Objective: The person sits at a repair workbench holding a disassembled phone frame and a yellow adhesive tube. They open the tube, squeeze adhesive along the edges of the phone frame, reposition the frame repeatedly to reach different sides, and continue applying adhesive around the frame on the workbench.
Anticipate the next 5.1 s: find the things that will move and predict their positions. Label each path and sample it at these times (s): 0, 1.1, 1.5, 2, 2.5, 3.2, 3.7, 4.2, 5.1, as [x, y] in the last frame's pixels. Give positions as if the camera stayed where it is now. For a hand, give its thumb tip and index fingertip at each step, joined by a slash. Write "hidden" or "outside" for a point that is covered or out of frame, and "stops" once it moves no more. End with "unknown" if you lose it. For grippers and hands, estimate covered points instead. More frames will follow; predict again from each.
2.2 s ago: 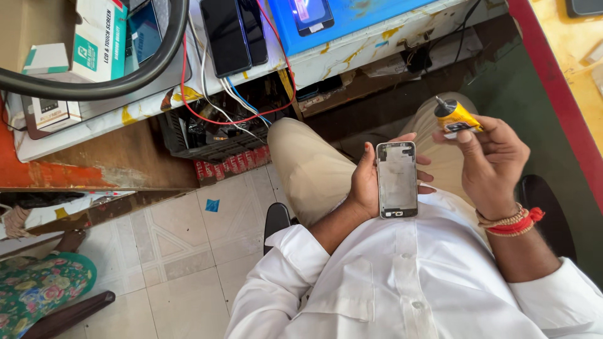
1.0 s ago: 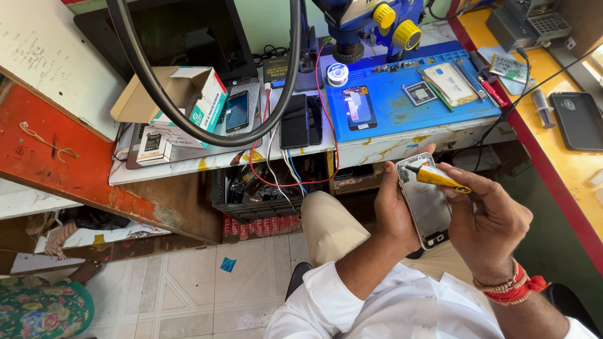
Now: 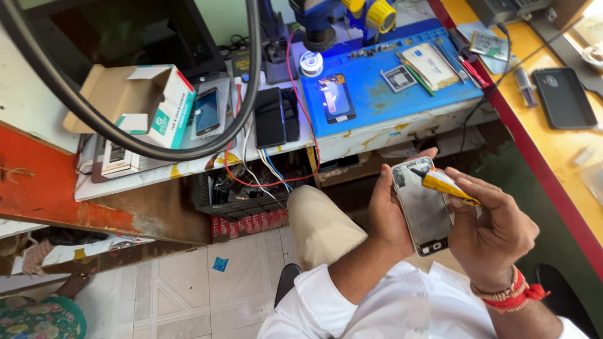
silver phone frame: [423, 207] [425, 208] [379, 182] [369, 178] [373, 181] [381, 184] [389, 186] [398, 192] [401, 192]
yellow adhesive tube: [445, 185] [434, 189] [502, 172] [459, 195] [433, 205] [447, 183] [423, 178] [398, 175] [405, 174]
left hand: [382, 166]/[428, 152] [385, 165]/[430, 153] [331, 153]/[373, 131] [319, 156]/[357, 126] [326, 154]/[364, 129] [334, 156]/[370, 133] [342, 156]/[380, 134] [354, 159]/[394, 138] [358, 158]/[397, 139]
right hand: [459, 183]/[463, 183] [459, 190]/[457, 183] [512, 180]/[507, 183] [466, 207]/[468, 197] [440, 212]/[449, 202] [456, 190]/[467, 181] [433, 177]/[437, 167] [412, 173]/[412, 165] [416, 171]/[416, 165]

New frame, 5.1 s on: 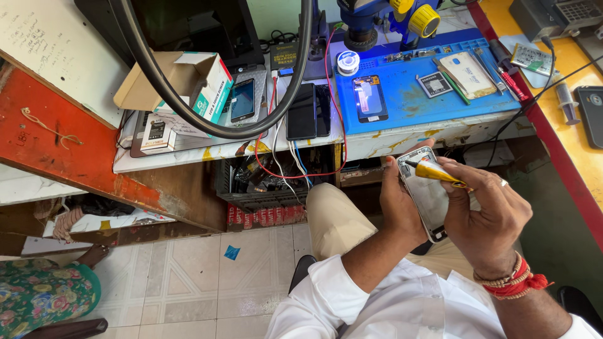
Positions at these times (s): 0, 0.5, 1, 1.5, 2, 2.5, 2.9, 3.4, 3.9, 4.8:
silver phone frame: [428, 194] [446, 205] [437, 201] [427, 194] [431, 194] [439, 198] [436, 200] [436, 202] stops
yellow adhesive tube: [437, 173] [497, 163] [465, 174] [486, 170] [467, 171] [458, 172] [449, 174] stops
left hand: [387, 157]/[428, 142] [405, 160]/[456, 157] [397, 161]/[442, 151] [383, 155]/[434, 142] [390, 155]/[435, 148] [398, 157]/[441, 154] [396, 159]/[441, 148] [399, 161]/[444, 151] [402, 162]/[445, 154] [404, 163]/[448, 157]
right hand: [448, 172]/[450, 164] [502, 168]/[510, 159] [473, 176]/[478, 167] [493, 173]/[500, 165] [478, 170]/[484, 165] [470, 171]/[471, 165] [461, 176]/[463, 169] [456, 178]/[457, 172] [457, 177]/[457, 172] [464, 171]/[460, 172]

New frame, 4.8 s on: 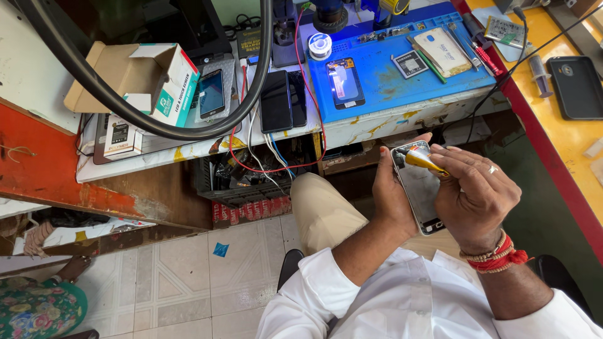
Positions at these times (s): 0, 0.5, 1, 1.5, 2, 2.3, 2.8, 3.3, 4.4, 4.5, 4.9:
silver phone frame: [420, 187] [421, 187] [400, 163] [376, 109] [385, 93] [385, 97] [390, 91] [395, 95] stops
yellow adhesive tube: [423, 160] [424, 159] [459, 132] [428, 55] [432, 56] [446, 80] [443, 83] [412, 62] [401, 71] [408, 65] [446, 51]
left hand: [383, 148]/[426, 138] [382, 147]/[425, 136] [365, 129]/[396, 120] [375, 92]/[357, 77] [381, 85]/[360, 63] [383, 90]/[356, 70] [390, 88]/[364, 75] [391, 92]/[364, 73] stops
right hand: [442, 153]/[438, 155] [450, 153]/[440, 157] [466, 134]/[464, 128] [437, 61]/[427, 59] [438, 58]/[437, 54] [449, 83]/[453, 78] [446, 88]/[449, 83] [415, 65]/[420, 54] [408, 71]/[409, 64] [413, 65]/[415, 59] [453, 49]/[446, 49]

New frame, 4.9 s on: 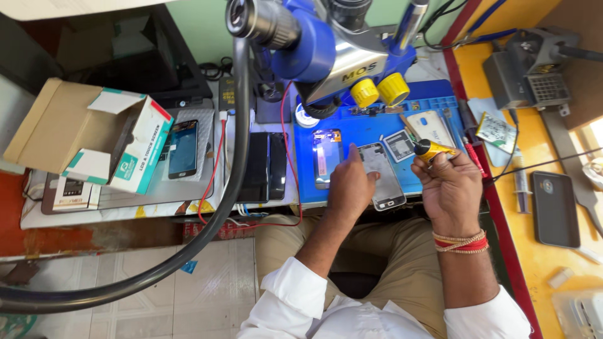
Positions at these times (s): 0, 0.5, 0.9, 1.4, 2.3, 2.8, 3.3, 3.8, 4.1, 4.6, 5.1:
yellow adhesive tube: [434, 151] [435, 156] [432, 157] [428, 157] [425, 154] [418, 162] [400, 156] [388, 154] [393, 153] [419, 154] [433, 163]
right hand: [441, 152]/[435, 147] [440, 157]/[432, 150] [436, 158]/[431, 149] [432, 158]/[429, 153] [427, 154]/[426, 151] [426, 163]/[423, 152] [405, 159]/[405, 152] [398, 153]/[397, 148] [403, 152]/[400, 147] [426, 154]/[423, 150] [437, 160]/[431, 157]

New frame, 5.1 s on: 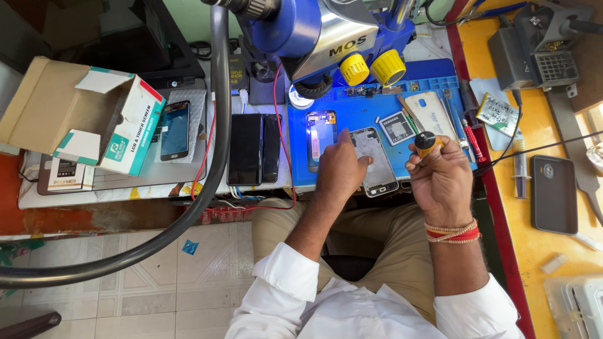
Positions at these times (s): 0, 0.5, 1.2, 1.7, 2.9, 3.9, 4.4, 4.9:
yellow adhesive tube: [429, 145] [427, 155] [388, 186] [390, 184] [368, 178] [398, 186] [394, 189] [392, 189]
left hand: [372, 160]/[349, 138] [377, 153]/[359, 134] [383, 199]/[381, 180] [391, 200]/[388, 190] [371, 189]/[365, 178] [381, 192]/[379, 177] [373, 194]/[372, 179] [368, 195]/[365, 179]
right hand: [433, 142]/[428, 139] [433, 154]/[428, 150] [393, 192]/[399, 182] [395, 190]/[401, 182] [367, 200]/[382, 170] [404, 192]/[396, 189] [399, 196]/[392, 189] [398, 195]/[391, 188]

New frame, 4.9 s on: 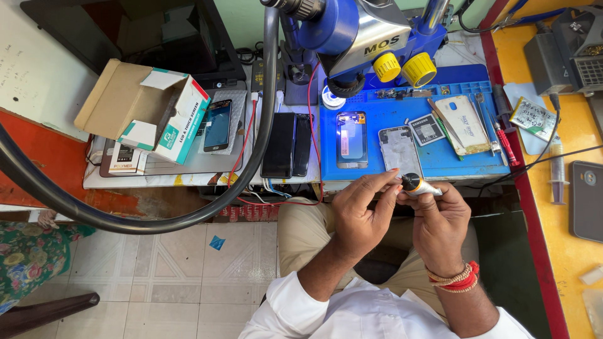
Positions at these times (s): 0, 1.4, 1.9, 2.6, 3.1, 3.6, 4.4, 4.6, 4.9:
yellow adhesive tube: [420, 186] [498, 178] [453, 156] [405, 135] stops
left hand: [396, 186]/[394, 170] [341, 192]/[322, 162] [376, 204]/[375, 183] [403, 190]/[407, 171] [401, 186]/[407, 171] stops
right hand: [426, 193]/[419, 186] [503, 184]/[503, 179] [459, 163]/[459, 154] [416, 138]/[411, 128] [419, 140]/[416, 133] [418, 136]/[416, 132] stops

